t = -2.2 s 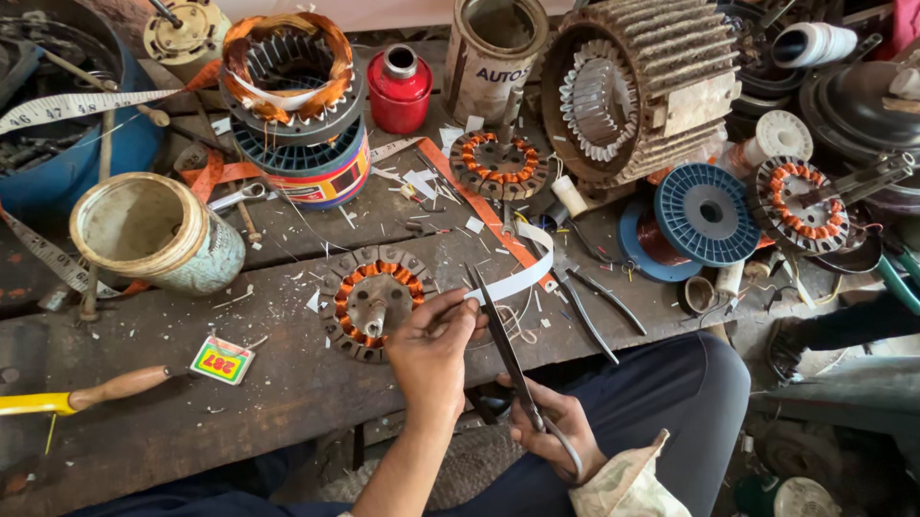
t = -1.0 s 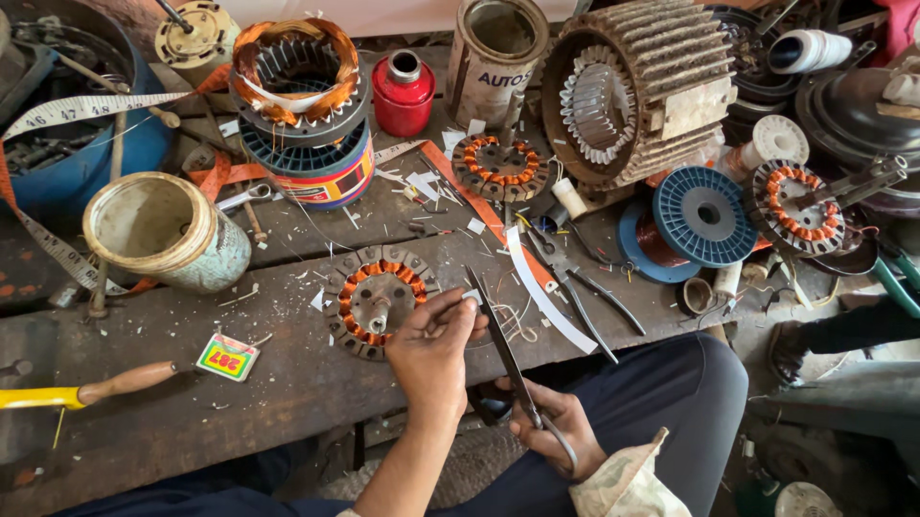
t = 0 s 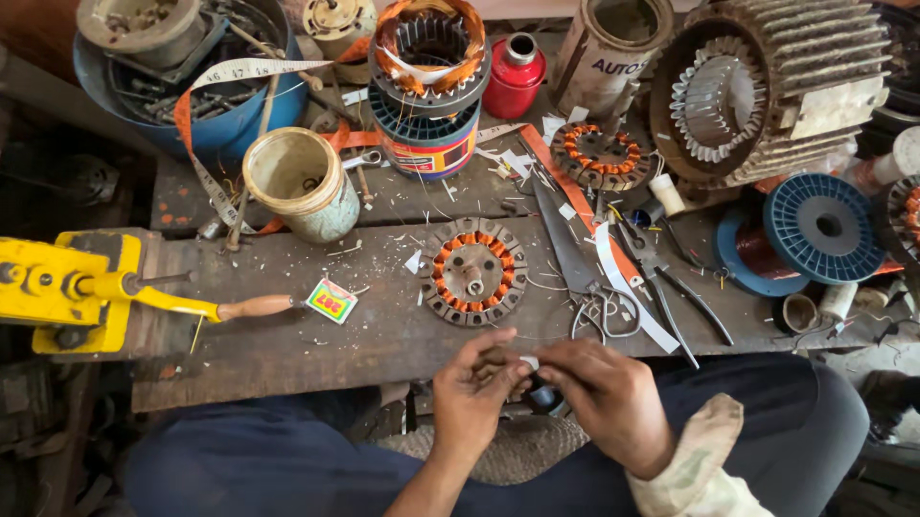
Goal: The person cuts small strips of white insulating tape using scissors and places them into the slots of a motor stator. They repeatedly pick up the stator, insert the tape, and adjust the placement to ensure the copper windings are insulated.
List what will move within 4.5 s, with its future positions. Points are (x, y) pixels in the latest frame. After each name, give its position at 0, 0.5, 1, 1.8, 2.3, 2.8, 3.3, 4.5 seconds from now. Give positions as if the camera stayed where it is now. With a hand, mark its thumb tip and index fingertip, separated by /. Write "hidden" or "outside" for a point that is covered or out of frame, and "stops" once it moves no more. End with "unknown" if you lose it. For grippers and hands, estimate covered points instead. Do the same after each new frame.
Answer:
copper-wound stator with shaft: (473, 271) (473, 271) (473, 271) (473, 271) (473, 271) (473, 271) (473, 271) (490, 287)
small white insulation piece: (528, 363) (527, 374) (526, 367) (535, 376) (530, 368) (530, 376) (526, 377) (536, 296)
left hand: (520, 368)/(512, 339) (518, 374)/(521, 364) (521, 379)/(514, 356) (523, 377)/(521, 367) (541, 382)/(531, 357) (521, 373)/(524, 367) (517, 373)/(518, 376) (465, 286)/(475, 267)
right hand: (545, 373)/(543, 350) (531, 387)/(538, 376) (541, 374)/(543, 362) (532, 392)/(539, 370) (547, 374)/(549, 360) (539, 393)/(539, 376) (536, 389)/(541, 373) (548, 306)/(554, 295)

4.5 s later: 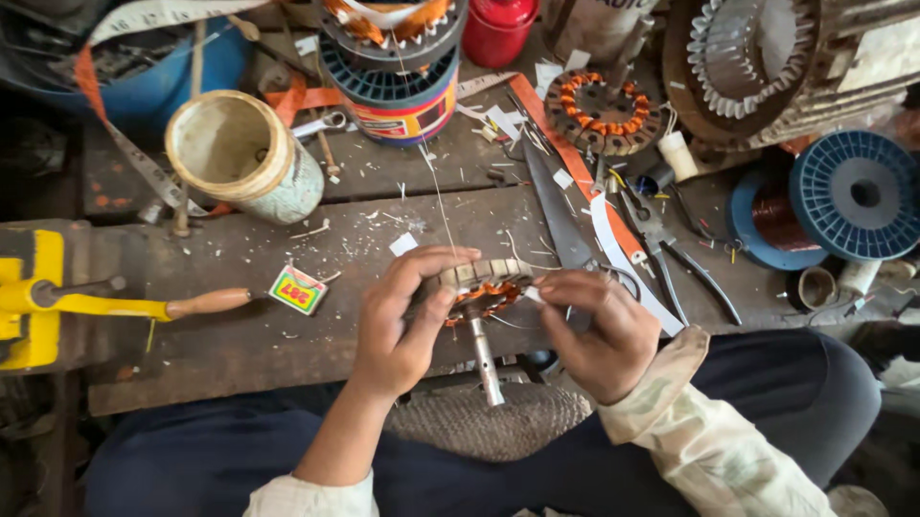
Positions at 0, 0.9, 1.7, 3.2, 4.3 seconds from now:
copper-wound stator with shaft: (477, 286) (484, 309) (491, 311) (466, 306) (472, 330)
small white insulation piece: (532, 293) (502, 324) hidden (480, 315) hidden
left hand: (447, 289)/(458, 264) (464, 328)/(463, 301) (498, 326)/(484, 293) (486, 330)/(460, 289) (492, 350)/(474, 307)
right hand: (546, 302)/(552, 292) (524, 345)/(515, 321) (515, 335)/(515, 321) (499, 329)/(502, 278) (502, 344)/(516, 307)

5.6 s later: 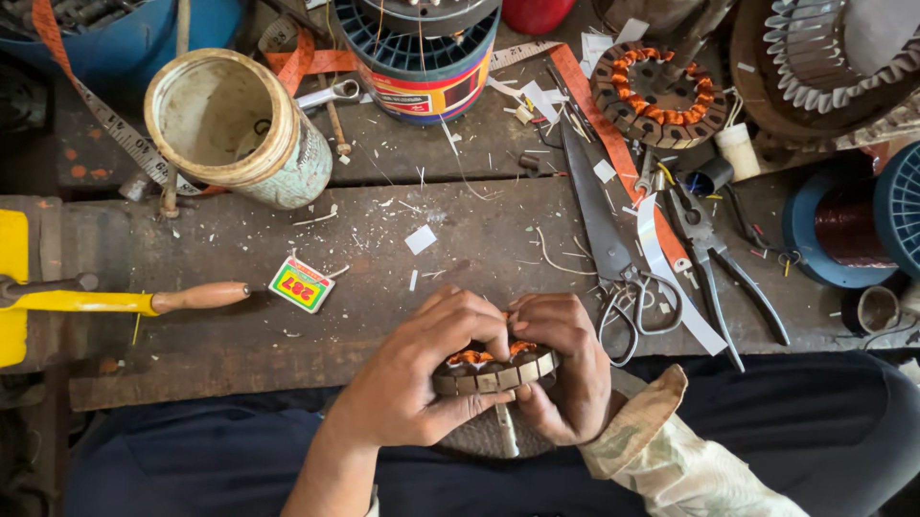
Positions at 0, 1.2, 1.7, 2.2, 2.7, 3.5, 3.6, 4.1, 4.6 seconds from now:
copper-wound stator with shaft: (494, 369) (494, 358) (498, 359) (484, 343) (483, 343) (495, 332) (498, 333) (501, 338) (499, 327)
left hand: (507, 399)/(498, 349) (507, 389)/(493, 333) (509, 389)/(495, 331) (500, 377)/(491, 327) (504, 378)/(496, 330) (514, 366)/(494, 308) (511, 376)/(500, 309) (496, 373)/(499, 324) (501, 358)/(490, 322)
right hand: (514, 380)/(525, 326) (520, 370)/(519, 321) (521, 371)/(521, 324) (503, 362)/(511, 361) (512, 354)/(514, 352) (528, 355)/(523, 313) (531, 360)/(520, 315) (528, 365)/(528, 325) (524, 353)/(525, 319)

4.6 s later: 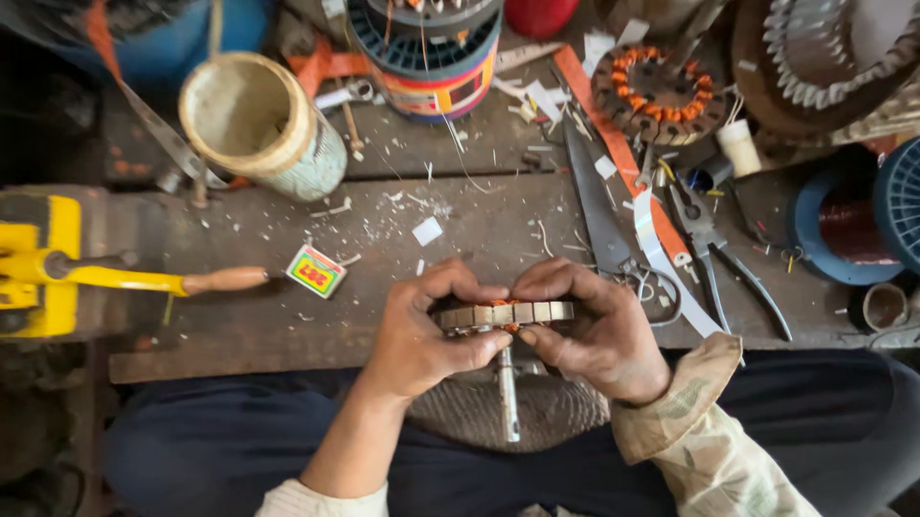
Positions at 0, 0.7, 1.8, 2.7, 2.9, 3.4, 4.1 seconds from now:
large metal scissors: (609, 246) (609, 246) (609, 246) (609, 246) (609, 246) (620, 246) (640, 407)
copper-wound stator with shaft: (503, 314) (504, 303) (459, 271) stops
long white insulating strip: (655, 261) (655, 261) (645, 233) (703, 367) (765, 322) (736, 281) (688, 287)
left hand: (503, 341)/(493, 306) (506, 331)/(514, 281) (394, 233)/(401, 214) (569, 385)/(577, 363) (569, 356)/(584, 341) (622, 329)/(615, 316) (613, 284)/(607, 265)
right hand: (526, 336)/(527, 305) (527, 329)/(535, 312) (640, 247)/(667, 234) (651, 364)/(674, 376) (680, 325)/(705, 321) (625, 303)/(656, 254) (675, 499)/(612, 387)

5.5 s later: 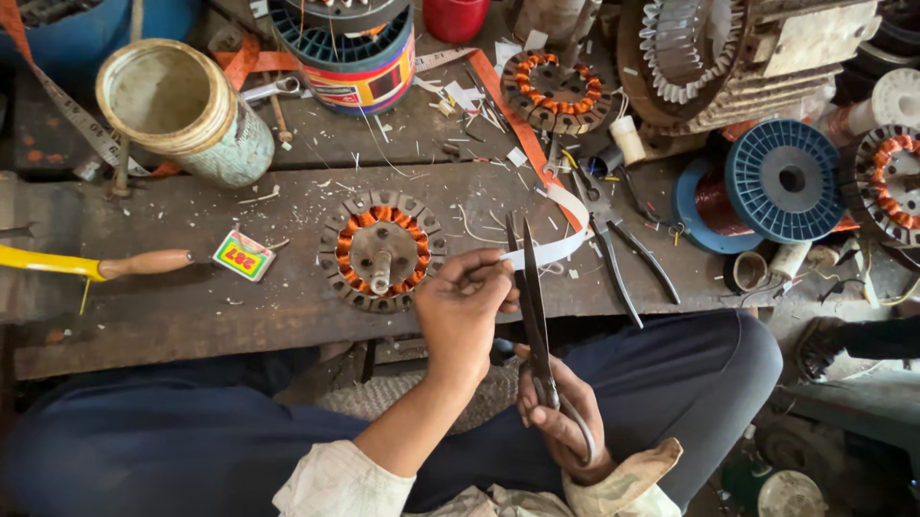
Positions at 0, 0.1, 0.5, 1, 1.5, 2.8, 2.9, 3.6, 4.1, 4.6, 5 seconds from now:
large metal scissors: (540, 359) (541, 359) (540, 363) (539, 360) (559, 238) (548, 238) stops
long white insulating strip: (571, 241) (572, 242) (569, 242) (556, 214) stops
small white insulation piece: hidden hidden hidden (501, 259) (514, 330) (494, 349) (496, 348) (499, 353) (500, 351) (501, 350) (498, 357)
left hand: (506, 272)/(500, 255) (504, 273)/(500, 257) (497, 274)/(496, 257) (494, 268)/(490, 257) (501, 332)/(505, 315) (488, 346)/(488, 343) (486, 345)/(484, 344) (496, 353)/(486, 345) (489, 345)/(492, 340) (499, 356)/(481, 326) (491, 357)/(489, 350)
right hand: (538, 415)/(520, 349) (533, 416)/(520, 349) (533, 415)/(522, 347) (526, 404)/(521, 345) (578, 289)/(581, 243) (502, 361)/(507, 346) (506, 358)/(509, 342) (508, 361)/(515, 351) (490, 368)/(503, 343) (509, 355)/(508, 335) (499, 366)/(505, 359)

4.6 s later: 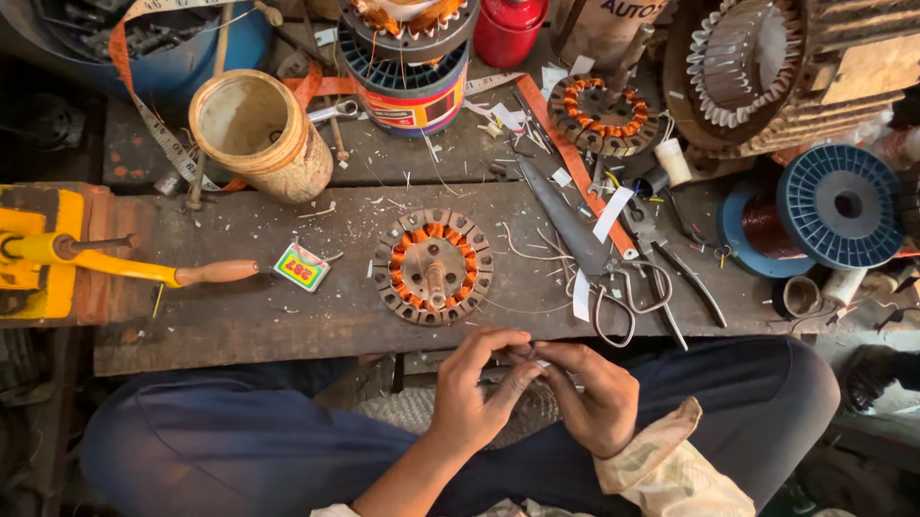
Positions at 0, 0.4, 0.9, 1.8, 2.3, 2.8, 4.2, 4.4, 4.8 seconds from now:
copper-wound stator with shaft: (433, 267) (433, 267) (433, 267) (443, 267) (474, 268) (478, 285) (494, 289) (495, 286) (479, 276)
small white insulation piece: (540, 363) (536, 370) (528, 375) (556, 332) (505, 280) (493, 298) hidden hidden (491, 286)
left hand: (539, 369)/(522, 339) (528, 370)/(527, 362) (521, 364)/(515, 364) (400, 237)/(407, 223) (465, 283)/(468, 246) (475, 303)/(477, 263) (501, 308)/(496, 262) (502, 307)/(498, 260) (478, 293)/(474, 246)
right hand: (547, 368)/(547, 349) (537, 379)/(545, 373) (538, 378)/(543, 366) (565, 336)/(570, 327) (513, 303)/(517, 281) (507, 306)/(504, 295) (527, 323)/(515, 298) (526, 328)/(513, 292) (509, 307)/(506, 282)

